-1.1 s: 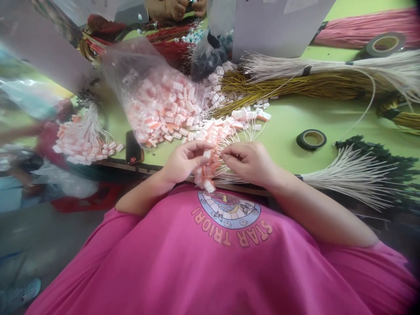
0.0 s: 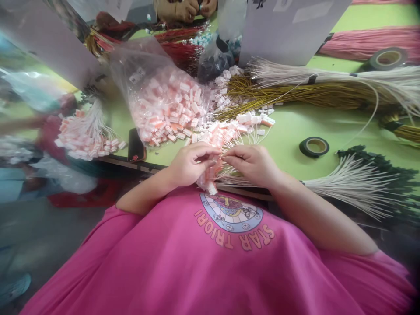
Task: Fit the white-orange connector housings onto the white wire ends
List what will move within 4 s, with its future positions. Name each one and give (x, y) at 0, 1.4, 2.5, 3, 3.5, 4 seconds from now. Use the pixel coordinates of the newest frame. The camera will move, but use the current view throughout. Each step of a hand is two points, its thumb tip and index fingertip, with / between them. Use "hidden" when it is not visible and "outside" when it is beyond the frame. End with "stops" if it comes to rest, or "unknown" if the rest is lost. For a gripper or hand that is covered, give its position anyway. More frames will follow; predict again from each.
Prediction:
white wire bundle with white-orange and black connectors: (303, 183) (304, 185) (305, 186) (299, 187) (295, 185) (293, 187)
left hand: (215, 160)/(220, 154) (217, 163)/(218, 152) (218, 163)/(223, 155) (211, 192)/(220, 193) (208, 168)/(214, 165) (206, 178)/(216, 179)
right hand: (225, 156)/(223, 162) (228, 160)/(230, 169) (226, 158)/(225, 164) (227, 191)/(230, 181) (225, 188)/(226, 180) (220, 194)/(213, 183)

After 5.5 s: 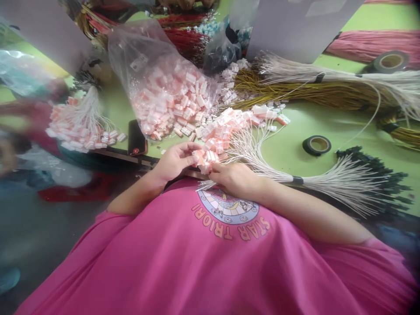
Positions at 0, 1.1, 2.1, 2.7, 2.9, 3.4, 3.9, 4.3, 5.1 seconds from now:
white wire bundle with white-orange and black connectors: (297, 181) (301, 179) (304, 179) (302, 180) (302, 180) (301, 180) (305, 180) (307, 180) (301, 180)
white-orange connector housing: (164, 152) (164, 152) (164, 152) (164, 152) (164, 152) (164, 152) (164, 152) (167, 152) (211, 157)
left hand: (201, 158)/(200, 149) (217, 160)/(214, 153) (218, 159)/(218, 153) (218, 160)/(220, 156) (218, 159)/(220, 156) (220, 160)/(221, 157) (211, 161)/(216, 158) (171, 153)/(169, 154) (213, 161)/(212, 152)
right hand: (215, 182)/(213, 181) (223, 155)/(227, 163) (223, 153)/(221, 160) (223, 156)/(220, 162) (221, 155)/(219, 163) (225, 159)/(221, 164) (222, 158)/(220, 163) (224, 154)/(232, 161) (227, 156)/(226, 158)

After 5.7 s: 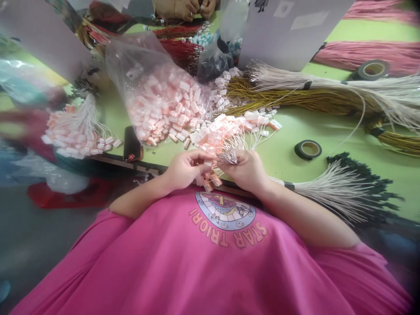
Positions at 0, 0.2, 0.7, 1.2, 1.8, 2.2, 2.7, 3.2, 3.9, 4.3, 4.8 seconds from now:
white wire bundle with white-orange and black connectors: (289, 186) (289, 186) (291, 185) (292, 184) (294, 185) (291, 186) (292, 186) (292, 186) (293, 185) (299, 185) (298, 185)
white-orange connector housing: hidden hidden (184, 146) (188, 148) (205, 156) (203, 157) (204, 157) (209, 160) (209, 159) hidden hidden
white-orange connector housing: hidden hidden hidden hidden hidden hidden hidden hidden hidden (175, 138) (206, 157)
left hand: (213, 167)/(212, 161) (216, 168)/(216, 165) (186, 153)/(188, 148) (190, 152)/(191, 146) (209, 160)/(210, 149) (208, 161)/(208, 152) (208, 161)/(208, 152) (213, 163)/(217, 155) (213, 164)/(218, 159) (180, 138)/(176, 138) (206, 159)/(207, 149)
right hand: (218, 163)/(220, 169) (216, 164)/(218, 170) (219, 156)/(224, 164) (222, 162)/(223, 164) (221, 162)/(223, 166) (221, 162)/(223, 167) (219, 159)/(224, 166) (218, 159)/(219, 164) (218, 159)/(217, 162) (222, 157)/(222, 158) (224, 161)/(228, 165)

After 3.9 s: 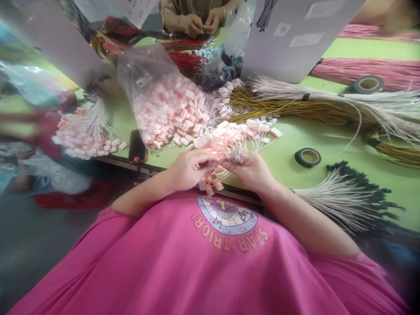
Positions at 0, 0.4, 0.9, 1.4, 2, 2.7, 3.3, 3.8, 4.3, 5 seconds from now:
white-orange connector housing: hidden (179, 143) (209, 162) (216, 161) (215, 164) (215, 166) hidden hidden hidden hidden
white-orange connector housing: hidden hidden hidden hidden hidden hidden (180, 139) (200, 153) (215, 162) (216, 163)
left hand: (216, 168)/(221, 164) (184, 143)/(180, 142) (210, 163)/(211, 154) (217, 164)/(219, 157) (219, 167)/(220, 162) (217, 170)/(221, 166) (181, 142)/(180, 139) (200, 154)/(201, 150) (219, 168)/(221, 158) (219, 166)/(220, 161)
right hand: (221, 163)/(219, 166) (224, 162)/(225, 163) (227, 166)/(230, 170) (228, 164)/(232, 170) (226, 166)/(228, 171) (222, 166)/(220, 170) (222, 163)/(223, 163) (226, 164)/(229, 167) (228, 162)/(233, 166) (226, 163)/(227, 168)

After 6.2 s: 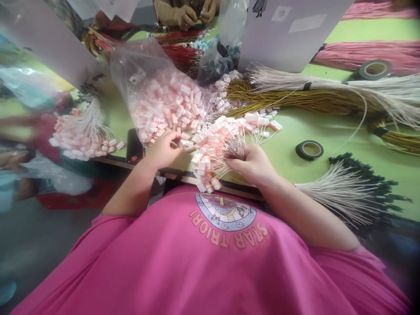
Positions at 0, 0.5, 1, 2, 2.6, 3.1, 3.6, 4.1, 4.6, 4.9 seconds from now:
white-orange connector housing: (183, 143) (210, 158) (213, 161) hidden hidden hidden hidden hidden hidden hidden
white-orange connector housing: hidden hidden hidden (179, 133) (204, 160) (208, 159) (213, 160) (214, 164) hidden hidden
left hand: (186, 147)/(184, 142) (216, 165)/(215, 155) (219, 166)/(218, 159) (180, 135)/(181, 136) (209, 157)/(208, 157) (212, 163)/(214, 154) (215, 165)/(220, 156) (212, 171)/(218, 164) (180, 126)/(178, 128) (185, 136)/(184, 132)

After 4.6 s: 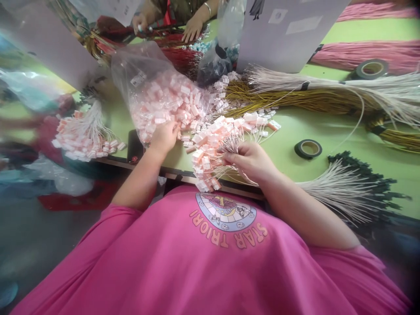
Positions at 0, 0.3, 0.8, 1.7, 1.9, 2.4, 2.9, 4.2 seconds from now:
white wire bundle with white-orange and black connectors: (297, 184) (295, 183) (295, 185) (291, 185) (291, 184) (290, 185) (288, 186) (294, 183)
white-orange connector housing: (178, 131) (180, 132) (208, 157) (207, 158) (208, 159) (212, 159) (212, 162) hidden
left hand: (180, 127)/(178, 129) (185, 137)/(184, 133) (212, 160)/(212, 152) (211, 163)/(213, 155) (211, 164)/(213, 156) (212, 164)/(217, 161) (213, 168)/(216, 169) (190, 144)/(191, 139)
right hand: (223, 157)/(224, 163) (221, 159)/(225, 165) (223, 160)/(224, 160) (222, 160)/(226, 165) (220, 158)/(224, 165) (218, 161)/(219, 167) (215, 164)/(215, 168) (224, 156)/(231, 162)

